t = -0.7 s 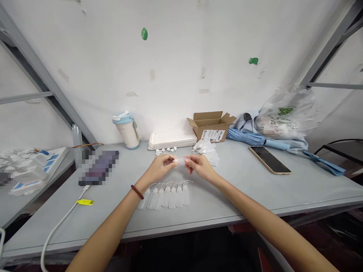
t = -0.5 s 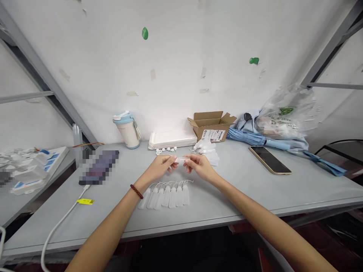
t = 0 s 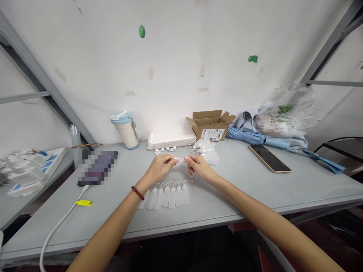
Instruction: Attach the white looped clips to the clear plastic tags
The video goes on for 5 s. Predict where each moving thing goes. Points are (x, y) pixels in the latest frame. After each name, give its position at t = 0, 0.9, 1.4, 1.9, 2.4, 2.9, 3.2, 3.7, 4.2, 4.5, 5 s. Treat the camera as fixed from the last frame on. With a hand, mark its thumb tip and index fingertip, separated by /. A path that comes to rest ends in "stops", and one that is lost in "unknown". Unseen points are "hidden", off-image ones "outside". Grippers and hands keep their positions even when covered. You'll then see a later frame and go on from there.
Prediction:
translucent plastic tag with white looped clip: (181, 161) (181, 160) (181, 162) (199, 147) (209, 146) (206, 146) stops
translucent plastic tag: (185, 196) (185, 196) (185, 196) (185, 196) (185, 196) (185, 196) (185, 196) (187, 196) (191, 177) (184, 168) (178, 163)
small white clip: hidden hidden hidden hidden (157, 152) (157, 153) (158, 154) (169, 160) (172, 158) (174, 160) (174, 156)
left hand: (178, 160)/(176, 167) (178, 159)/(177, 167) (179, 160)/(175, 172) (158, 154)/(159, 157) (157, 157)/(161, 154) (157, 158)/(159, 158) (160, 157)/(161, 154) (172, 162)/(170, 158) (175, 161)/(174, 157) (177, 160)/(176, 158) (175, 157)/(175, 155)
right hand: (183, 156)/(191, 166) (183, 157)/(188, 166) (184, 158)/(187, 167) (197, 146)/(195, 146) (210, 146)/(207, 143) (212, 152)/(209, 149) (210, 149)/(211, 149) (190, 196)/(184, 199) (190, 178)/(187, 181) (185, 172)/(180, 169) (182, 172)/(179, 174)

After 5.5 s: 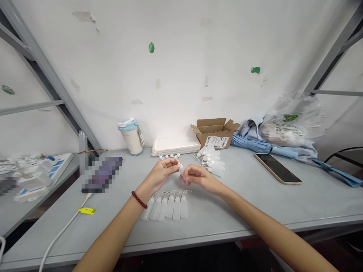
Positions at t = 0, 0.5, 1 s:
right hand: (185, 179)/(187, 179) (188, 175)/(192, 174) (190, 171)/(192, 171)

